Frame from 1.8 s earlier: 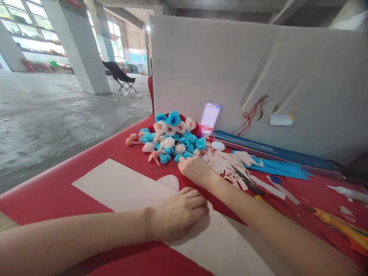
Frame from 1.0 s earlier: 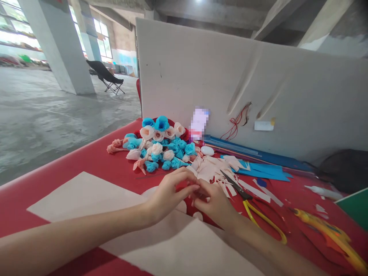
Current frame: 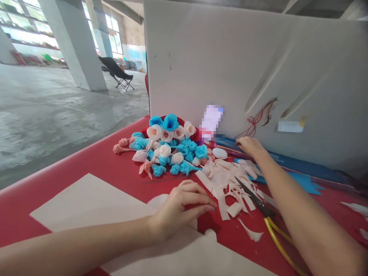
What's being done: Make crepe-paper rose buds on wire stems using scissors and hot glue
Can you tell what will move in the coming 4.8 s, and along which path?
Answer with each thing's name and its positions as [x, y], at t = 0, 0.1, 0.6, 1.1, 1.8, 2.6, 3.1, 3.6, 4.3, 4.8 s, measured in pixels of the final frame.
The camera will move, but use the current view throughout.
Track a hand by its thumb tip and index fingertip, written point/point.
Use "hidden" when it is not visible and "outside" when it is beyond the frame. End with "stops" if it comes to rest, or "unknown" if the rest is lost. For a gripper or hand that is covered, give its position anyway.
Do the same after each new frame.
short wire stems: hidden hidden hidden hidden hidden hidden hidden hidden [208, 230] [211, 222]
long white floral wire: hidden hidden [250, 151] [254, 150] [279, 110] [268, 134] [249, 137] [249, 136] [278, 172] [262, 172]
left hand: [211, 206]/[216, 210] [212, 206]/[217, 210] [211, 208]/[217, 212] [211, 207]/[216, 211] [210, 200]/[216, 204] [213, 208]/[217, 212] [214, 210]/[214, 215] [214, 212]/[216, 216] [234, 202]/[246, 230] [231, 202]/[246, 220]
right hand: [235, 146]/[235, 143] [234, 146]/[235, 143] [239, 145]/[241, 142] [242, 143]/[242, 140] [273, 110]/[268, 113] [237, 178]/[233, 176] [227, 183]/[227, 179] [227, 186]/[226, 185] [236, 196]/[239, 207] [232, 198]/[237, 206]

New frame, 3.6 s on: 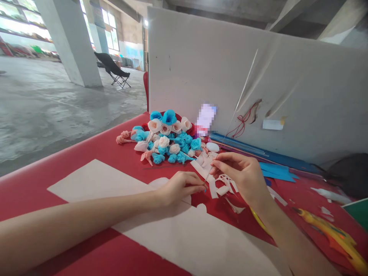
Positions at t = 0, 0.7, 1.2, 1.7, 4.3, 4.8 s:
short wire stems: hidden [198, 185] [201, 184] [201, 181] [196, 204] [196, 216]
long white floral wire: [231, 124] [245, 145] [237, 147] [234, 134] [227, 170] [232, 192]
left hand: [205, 189]/[206, 193] [217, 168]/[223, 182] [215, 170]/[224, 179] [214, 168]/[219, 174] [222, 177]/[221, 189] [229, 194]/[239, 206]
right hand: [214, 162]/[214, 163] [218, 164]/[221, 171] [216, 168]/[220, 173] [214, 165]/[215, 168] unknown

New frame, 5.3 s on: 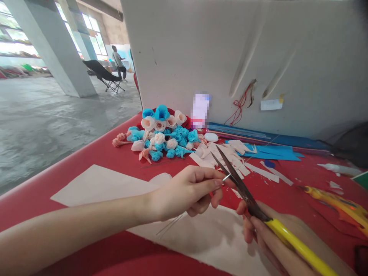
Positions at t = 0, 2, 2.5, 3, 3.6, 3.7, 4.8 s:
yellow-handled scissors: [265, 219] [264, 231] [271, 201] [274, 189] [270, 191] stops
short wire stems: [193, 205] [195, 213] [194, 220] [201, 198] [207, 199] [207, 199] [201, 160]
long white floral wire: [227, 177] [233, 187] [229, 197] [226, 174] hidden hidden hidden
left hand: [223, 180]/[232, 189] [229, 192]/[220, 215] [230, 200]/[234, 218] [223, 176]/[228, 191] [215, 182]/[223, 196] [216, 181]/[223, 195] [211, 150]/[218, 153]

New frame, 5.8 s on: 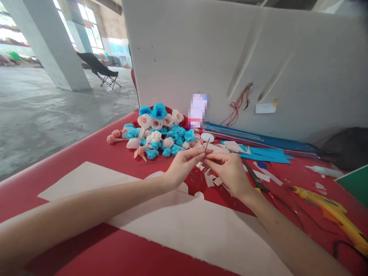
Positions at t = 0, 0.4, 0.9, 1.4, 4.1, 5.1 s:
short wire stems: [200, 163] [200, 161] [201, 161] [211, 174] [204, 192] [204, 195]
left hand: [206, 154]/[214, 153] [209, 150]/[215, 145] [209, 153]/[216, 154] [224, 155]/[229, 162] [225, 180]/[240, 194] [225, 181]/[241, 193]
right hand: [202, 159]/[202, 164] [202, 159]/[202, 164] [196, 165]/[198, 171] [201, 183]/[204, 194] unknown

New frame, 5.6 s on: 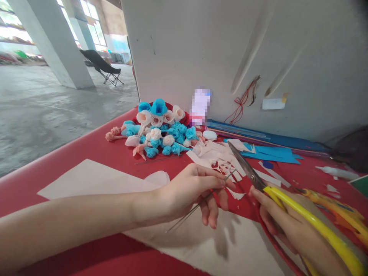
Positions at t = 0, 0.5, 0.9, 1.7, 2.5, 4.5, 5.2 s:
yellow-handled scissors: [269, 192] [258, 187] [255, 186] stops
short wire stems: [200, 202] [205, 204] [225, 189] [186, 155] hidden [156, 161] hidden
long white floral wire: hidden hidden hidden hidden hidden [245, 117] [274, 106]
left hand: [224, 186]/[228, 204] [226, 185]/[233, 202] [237, 180]/[249, 198] [203, 158]/[200, 164] [183, 162]/[183, 166] [197, 252]/[186, 254] [182, 170]/[177, 179]
right hand: [252, 191]/[262, 218] [255, 187]/[255, 188] [255, 179]/[248, 179] [246, 194]/[237, 187] [231, 197]/[225, 202] [240, 114]/[243, 113] [259, 126]/[254, 126]

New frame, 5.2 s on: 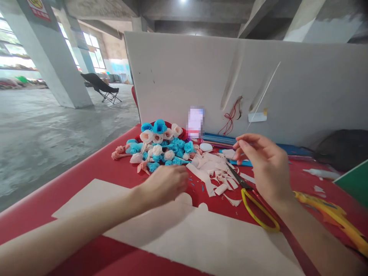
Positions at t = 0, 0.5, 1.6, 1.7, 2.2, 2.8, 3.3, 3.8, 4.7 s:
short wire stems: hidden hidden hidden hidden [193, 159] [220, 159] [229, 148] [230, 142] [211, 175]
long white floral wire: [248, 129] [244, 130] [250, 133] [250, 134] [248, 134] [222, 144] [228, 140] [235, 129] [222, 136]
left hand: [184, 183]/[181, 191] [181, 179]/[183, 171] [174, 181]/[172, 177] [176, 181]/[176, 175] [185, 166]/[184, 170] [222, 151]/[218, 155] [232, 150]/[233, 150] [234, 141]/[236, 142] [210, 176]/[213, 177]
right hand: [240, 143]/[237, 143] [236, 151]/[233, 151] [241, 150]/[238, 148] [242, 149]/[239, 148] [241, 149]/[237, 150] [221, 161]/[217, 166] [223, 163]/[221, 170] [215, 163]/[214, 164] [206, 182]/[209, 184]

